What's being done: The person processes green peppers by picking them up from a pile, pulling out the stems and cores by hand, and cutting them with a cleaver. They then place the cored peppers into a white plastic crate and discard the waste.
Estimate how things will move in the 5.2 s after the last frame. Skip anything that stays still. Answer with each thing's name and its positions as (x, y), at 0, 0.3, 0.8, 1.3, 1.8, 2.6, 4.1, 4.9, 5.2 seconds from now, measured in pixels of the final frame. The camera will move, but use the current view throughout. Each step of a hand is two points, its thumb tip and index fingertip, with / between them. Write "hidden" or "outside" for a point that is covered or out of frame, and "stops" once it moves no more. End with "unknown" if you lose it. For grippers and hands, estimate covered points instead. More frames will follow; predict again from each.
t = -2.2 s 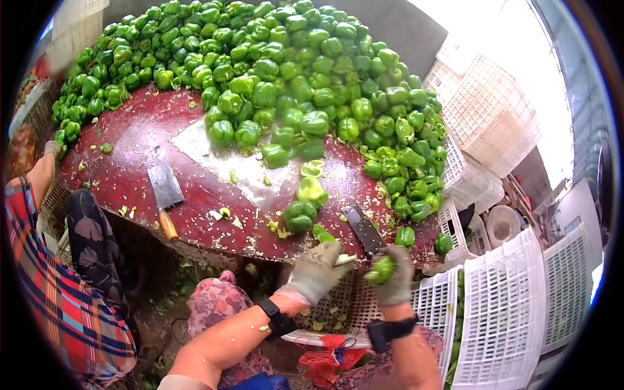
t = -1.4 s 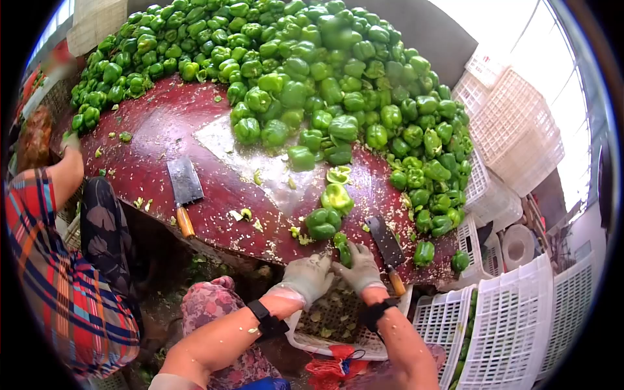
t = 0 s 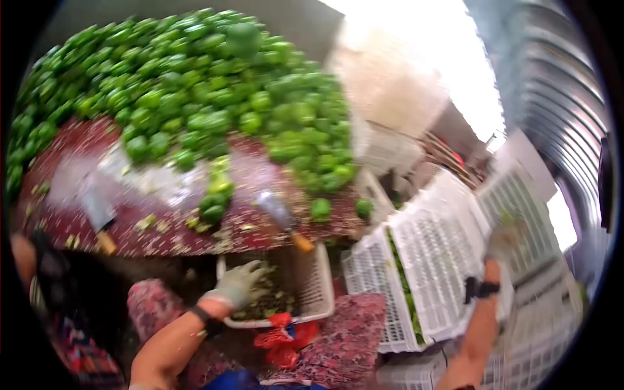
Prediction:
pale green pepper half: (220, 166) (220, 166) (244, 158) (507, 201) hidden hidden hidden hidden hidden
green pepper half: (184, 160) (184, 160) (184, 160) (184, 160) (184, 160) (195, 170) (219, 235) (300, 252) (329, 259)
left hand: (268, 289)/(266, 268) (262, 292)/(257, 288) (252, 269)/(246, 266) (229, 262)/(224, 260) (175, 209)/(172, 213) (197, 177)/(186, 156) (205, 254)/(216, 224) (298, 274)/(297, 254) (330, 260)/(325, 254)
right hand: (500, 216)/(511, 206) (315, 191)/(320, 175) (249, 157)/(249, 155) (502, 198)/(510, 189) (262, 277)/(269, 276) (275, 287)/(277, 292) (229, 225)/(238, 230) (311, 221)/(286, 226) (339, 242)/(315, 241)

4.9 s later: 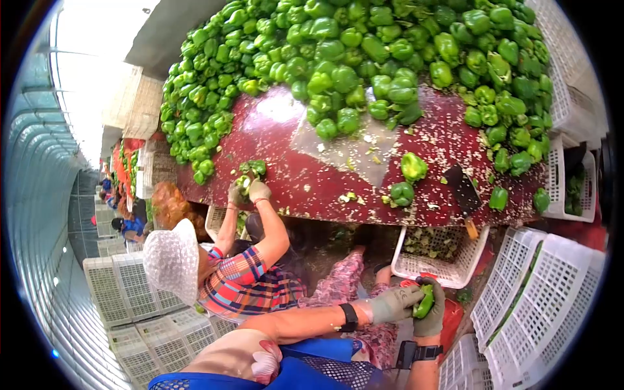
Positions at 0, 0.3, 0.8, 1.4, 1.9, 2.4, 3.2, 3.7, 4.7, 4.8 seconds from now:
cleaver with wooden handle: (463, 195) (463, 195) (463, 195) (463, 195) (463, 195) (461, 198) (463, 184) (486, 189) (523, 178) (515, 184)
green pepper half: (423, 300) (440, 309) (498, 309) hidden hidden hidden hidden hidden hidden hidden
yellow-green pepper: (413, 167) (413, 167) (413, 167) (413, 167) (415, 170) (411, 174) (451, 165) stops
dark green pepper: (402, 193) (402, 193) (402, 193) (402, 193) (402, 193) (402, 193) (404, 195) (424, 179) (507, 141) (507, 141)
left hand: (414, 312)/(422, 300) (428, 318)/(434, 308) (442, 274)/(438, 266) (426, 233)/(427, 215) (422, 161)/(408, 162) (414, 164)/(406, 159) (414, 180)/(395, 165) (426, 173)/(425, 166) (436, 146)/(432, 139) (427, 153)/(423, 147)
right hand: (438, 289)/(425, 283) (456, 295)/(442, 290) (515, 306)/(508, 307) (547, 285)/(561, 278) (465, 223)/(476, 211) (455, 221)/(464, 217) (457, 201)/(469, 196) (471, 218)/(482, 212) (503, 210)/(513, 210) (497, 211)/(508, 210)

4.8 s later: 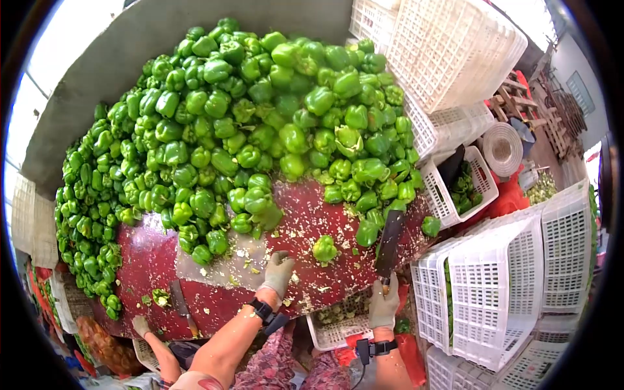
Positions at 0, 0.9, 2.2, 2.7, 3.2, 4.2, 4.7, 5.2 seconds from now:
cleaver with wooden handle: (389, 248) (375, 255) (382, 220) (325, 251) (325, 277) (317, 273) (307, 236) (313, 267)
large green pepper: (257, 200) (257, 200) (309, 213) (310, 224) (310, 224) (310, 224) hidden hidden
green bell pepper: hidden hidden hidden hidden hidden hidden (204, 233) (217, 232)
left hand: (293, 259)/(289, 253) (307, 283)/(306, 280) (309, 214)/(300, 202) (246, 219)/(229, 209) (253, 201)/(241, 197) (221, 200)/(203, 194) (256, 226)/(249, 221) (230, 239)/(208, 237)
right hand: (378, 283)/(390, 273) (371, 272)/(377, 261) (358, 272)/(370, 255) (320, 282)/(327, 270) (321, 305)/(328, 294) (314, 300)/(322, 291) (308, 266)/(319, 249) (310, 293)/(320, 284)

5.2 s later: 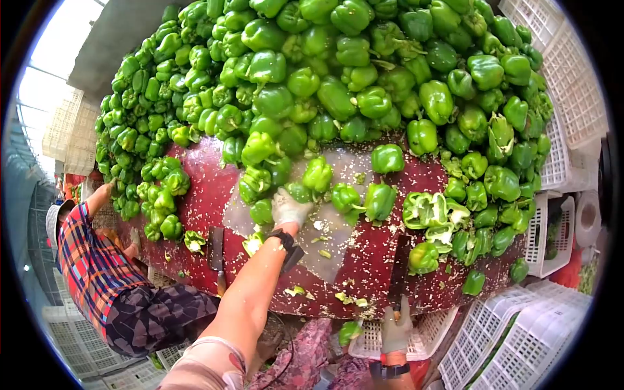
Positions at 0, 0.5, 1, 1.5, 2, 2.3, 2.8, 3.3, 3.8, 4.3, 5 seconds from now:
cleaver with wooden handle: (399, 273) (463, 256) (441, 288) (419, 269) (428, 275) (500, 288) (419, 272) (507, 287) (414, 275) (491, 271) (417, 258)
green bell pepper: (298, 193) (340, 229) (372, 248) hidden hidden hidden hidden hidden hidden hidden hidden
light green pepper: (317, 175) (317, 175) (317, 175) (317, 175) (328, 198) (432, 235) (393, 227) hidden hidden hidden hidden
round green pepper: (344, 198) (344, 198) (344, 198) (344, 198) (344, 198) (344, 198) (350, 187) (424, 240) hidden hidden hidden
small green pepper: (261, 212) (261, 212) (261, 212) (261, 212) (261, 212) (261, 212) (261, 212) (261, 212) (263, 209) (388, 239) hidden
left hand: (311, 204)/(280, 190) (335, 234)/(313, 223) (376, 239)/(363, 220) (331, 213)/(315, 195) (342, 205)/(330, 194) (423, 241)/(411, 219) (362, 184)/(338, 182) (427, 254)/(413, 216) (272, 208)/(248, 203) (399, 252)/(380, 222) (263, 185)/(245, 166)
right hand: (388, 311)/(401, 300) (439, 317)/(457, 296) (421, 335)/(439, 317) (403, 307)/(416, 294) (409, 319)/(422, 305) (449, 327)/(467, 304) (403, 310)/(417, 299) (455, 349)/(480, 328) (402, 313)/(417, 298) (449, 350)/(472, 326) (404, 301)/(419, 288)

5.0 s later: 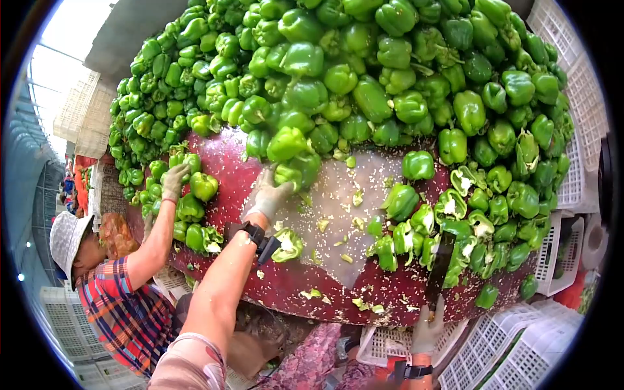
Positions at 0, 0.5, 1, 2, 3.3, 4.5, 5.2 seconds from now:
cleaver with wooden handle: (440, 268) (490, 282) (451, 265) (445, 266) (433, 272) (426, 272) (444, 284)
green bell pepper: (289, 176) (387, 244) hidden hidden hidden hidden hidden
bright green pepper: hidden hidden hidden (281, 152) (281, 152) (283, 150) (345, 208)
left hand: (293, 184)/(274, 163) (384, 246)/(375, 231) (319, 201)/(303, 187) (374, 245)/(358, 225) (277, 189)/(257, 178) (285, 163)/(261, 143) (330, 208)/(318, 193)
right hand: (424, 310)/(438, 297) (455, 346)/(477, 325) (438, 307)/(452, 291) (428, 312)/(446, 295) (421, 310)/(438, 295) (412, 315)/(426, 301) (426, 330)/(439, 316)

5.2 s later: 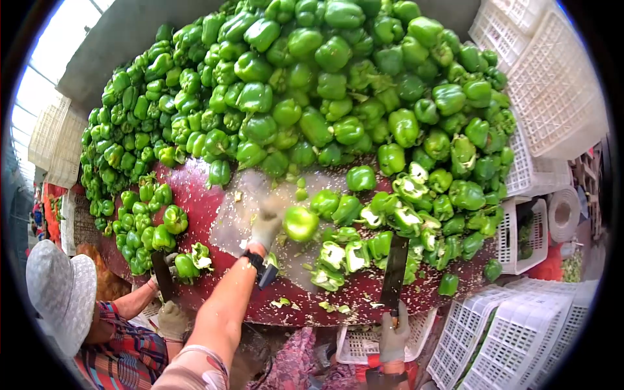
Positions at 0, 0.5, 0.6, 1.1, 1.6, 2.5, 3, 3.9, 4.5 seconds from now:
cleaver with wooden handle: (395, 275) (409, 283) (405, 288) (422, 264) (459, 274) (395, 280) (397, 278) (478, 271) (405, 283)
bright green pepper: (300, 223) (320, 225) (324, 198) (324, 198) (324, 198) (324, 198) (324, 198) (324, 198) hidden
green bell pepper: hidden hidden hidden (280, 166) (280, 166) (278, 162) (279, 165) (396, 242) hidden
left hand: (286, 223)/(274, 211) (333, 240)/(309, 223) (329, 238)/(314, 224) (351, 228)/(321, 217) (368, 250)/(358, 232) (280, 162)/(282, 161) (281, 166)/(279, 159) (392, 241)/(382, 223) (311, 182)/(296, 174)
right hand: (387, 316)/(397, 303) (399, 324)/(411, 310) (395, 327)/(407, 314) (409, 312)/(421, 298) (438, 327)/(449, 312) (383, 314)/(397, 303) (384, 312)/(398, 302) (442, 327)/(458, 310) (390, 318)/(401, 307)

